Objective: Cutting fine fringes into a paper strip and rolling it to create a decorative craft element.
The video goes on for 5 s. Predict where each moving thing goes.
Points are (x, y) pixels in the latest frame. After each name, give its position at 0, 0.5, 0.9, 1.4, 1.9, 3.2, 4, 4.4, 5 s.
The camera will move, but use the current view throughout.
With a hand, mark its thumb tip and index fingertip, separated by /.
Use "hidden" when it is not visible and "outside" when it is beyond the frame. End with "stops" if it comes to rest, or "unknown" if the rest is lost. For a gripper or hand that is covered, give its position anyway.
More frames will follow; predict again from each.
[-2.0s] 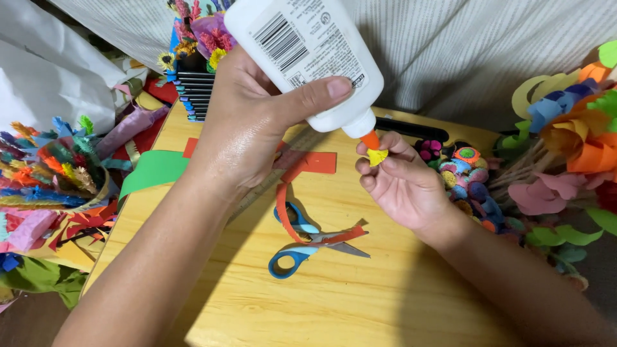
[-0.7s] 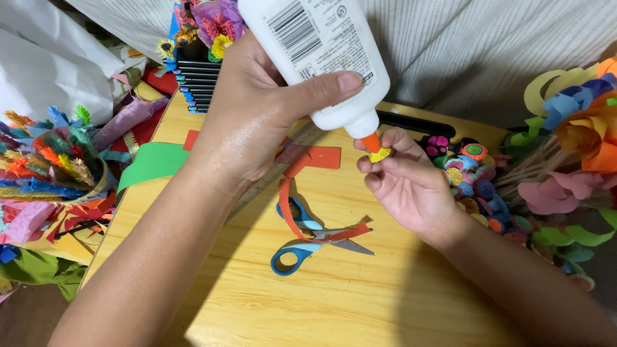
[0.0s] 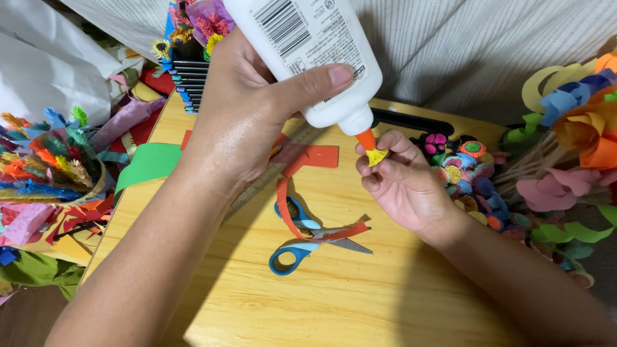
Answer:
white glue bottle with orange nozzle: (307, 50) (309, 56) (312, 56) (312, 58) (313, 57) (323, 55) (380, 106) (316, 74) (282, 73)
small yellow fringed paper roll: (376, 156) (376, 159) (375, 162) (374, 164) (372, 162) (367, 159) (339, 183) (325, 196) (328, 187)
left hand: (350, 75)/(343, 49) (355, 81)/(345, 53) (360, 84)/(349, 55) (362, 84)/(348, 60) (361, 85)/(345, 63) (372, 94)/(351, 72) (351, 100)/(374, 78) (335, 116)/(322, 98) (296, 100)/(282, 88)
right hand: (381, 167)/(384, 148) (379, 173)/(381, 149) (379, 176)/(381, 153) (380, 174)/(381, 155) (376, 174)/(380, 154) (372, 171)/(376, 152) (345, 193)/(346, 176) (330, 205)/(330, 192) (332, 198)/(335, 185)

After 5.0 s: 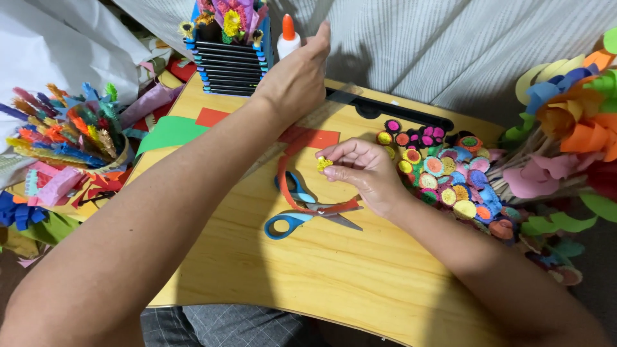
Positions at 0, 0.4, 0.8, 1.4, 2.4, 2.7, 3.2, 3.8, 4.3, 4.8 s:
white glue bottle with orange nozzle: (290, 58) (291, 55) (288, 55) (290, 72) stops
small yellow fringed paper roll: (324, 163) (324, 162) (327, 159) (335, 147) (338, 146) (338, 147) (336, 152) (331, 156) stops
orange fringed paper strip: (288, 197) (288, 197) (288, 197) (288, 197) (240, 186) (300, 142) (308, 146) (316, 159) (325, 170) (330, 171)
left hand: (301, 83)/(289, 71) (299, 88)/(294, 71) (296, 84)/(287, 78) (299, 158)/(282, 152) (279, 144)/(291, 135) (288, 148)/(291, 135) (290, 156)/(301, 147) (307, 160)/(307, 160) (312, 170)/(314, 170) (312, 171)/(313, 175)
right hand: (326, 173)/(330, 161) (327, 171)/(332, 161) (330, 167)/(335, 157) (337, 154)/(343, 145) (339, 154)/(341, 139) (340, 155)/(342, 142) (337, 162)/(339, 138) (332, 163)/(335, 137) (332, 165)/(331, 142) (334, 166)/(334, 149)

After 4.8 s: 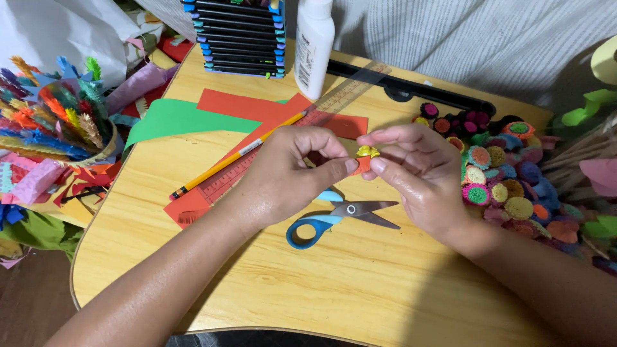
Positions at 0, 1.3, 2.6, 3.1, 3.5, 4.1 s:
small yellow fringed paper roll: (366, 152) (366, 154) (369, 164) (366, 166) (363, 167) (350, 146)
orange fringed paper strip: (362, 165) (219, 209) (228, 182) (228, 183) (228, 184) (230, 179)
left hand: (349, 167)/(349, 172) (346, 163)/(351, 171) (362, 160)/(373, 130) (344, 166)/(371, 163) (357, 160)/(355, 161) (347, 143)/(341, 140)
right hand: (373, 160)/(372, 138) (374, 159)/(376, 139) (376, 167)/(377, 107) (375, 173)/(371, 90) (370, 165)/(367, 113) (370, 161)/(361, 143)

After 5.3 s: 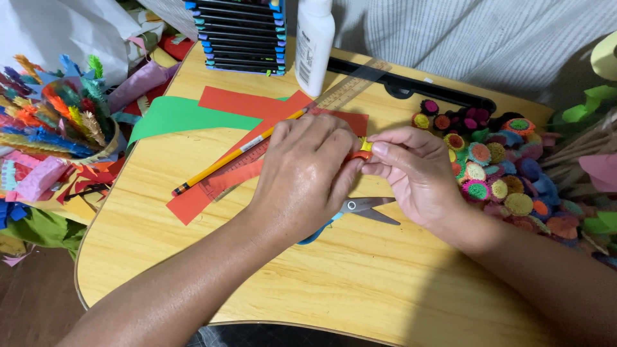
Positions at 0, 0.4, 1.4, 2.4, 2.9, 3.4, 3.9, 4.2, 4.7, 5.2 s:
orange fringed paper strip: (360, 155) (363, 158) (362, 166) (360, 166) (358, 162) (356, 150) (358, 145) (358, 143) (357, 138) (357, 137)
left hand: (363, 158)/(349, 153) (358, 155)/(347, 156) (357, 153)/(347, 157) (359, 155)/(348, 155) (359, 157)/(345, 158) (357, 152)/(334, 153) (361, 151)/(346, 153) (362, 152)/(350, 153) (359, 150)/(355, 150) (365, 152)/(358, 156)
right hand: (377, 148)/(374, 141) (375, 151)/(371, 141) (370, 157)/(365, 150) (363, 167)/(363, 153) (364, 167)/(364, 153) (363, 164)/(367, 150) (364, 164)/(365, 149) (365, 163)/(368, 148) (367, 164)/(370, 147) (371, 157)/(367, 140)

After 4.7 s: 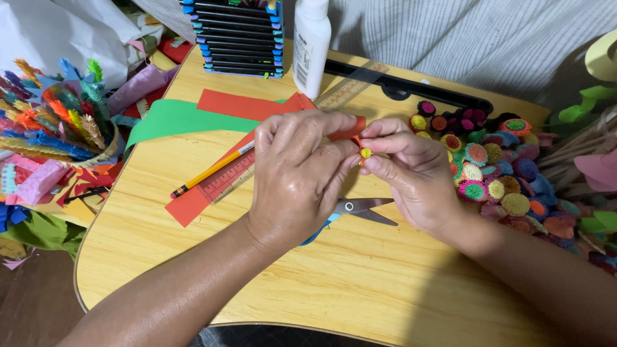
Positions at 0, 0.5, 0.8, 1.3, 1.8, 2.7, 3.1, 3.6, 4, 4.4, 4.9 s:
small yellow fringed paper roll: (365, 152) (368, 149) (368, 144) (367, 143) (365, 161) (352, 151) hidden hidden hidden hidden hidden
orange fringed paper strip: (355, 140) (355, 139) (357, 137) (363, 150) (353, 162) (348, 157) (359, 170) (366, 176) (356, 177) (353, 178) (347, 176)
left hand: (357, 152)/(353, 152) (363, 154)/(356, 157) (351, 155)/(358, 151) (352, 162)/(348, 165) (356, 171)/(357, 157) (350, 158)/(342, 154) (358, 170)/(350, 165) (363, 172)/(358, 166) (349, 189)/(350, 172) (348, 183)/(337, 178) (342, 169)/(329, 172)
right hand: (365, 166)/(368, 149) (370, 158)/(366, 141) (378, 152)/(363, 130) (371, 152)/(368, 134) (366, 162)/(361, 142) (357, 174)/(372, 138) (366, 154)/(363, 159) (357, 170)/(362, 161) (362, 170)/(362, 163) (361, 169)/(359, 164) (369, 163)/(368, 157)

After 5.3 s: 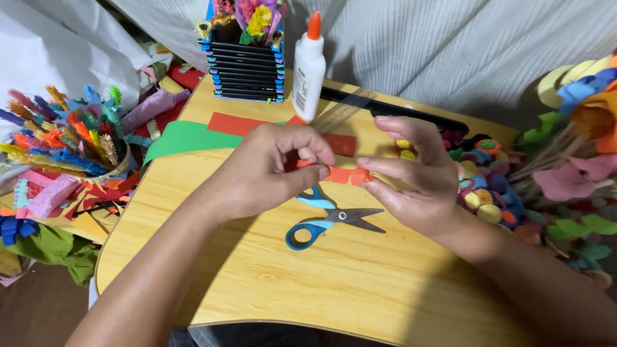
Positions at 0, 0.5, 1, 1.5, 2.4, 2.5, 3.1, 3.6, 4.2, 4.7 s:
orange fringed paper strip: (345, 175) (365, 170) (369, 167) (368, 173) (373, 179) (371, 177) (366, 171) (366, 176) (368, 183) (371, 184)
left hand: (329, 173)/(333, 168) (362, 169)/(352, 167) (365, 162)/(360, 162) (359, 165)/(354, 167) (373, 174)/(373, 169) (370, 170)/(364, 166) (359, 162)/(358, 158) (361, 173)/(356, 172) (359, 178)/(356, 176) (373, 179)/(376, 177)
right hand: (362, 173)/(364, 162) (366, 166)/(369, 155) (367, 163)/(371, 152) (366, 171)/(370, 159) (364, 184)/(385, 158) (366, 176)/(378, 156) (372, 163)/(374, 159) (369, 167)/(370, 165) (368, 174)/(373, 169) (369, 188)/(388, 160)

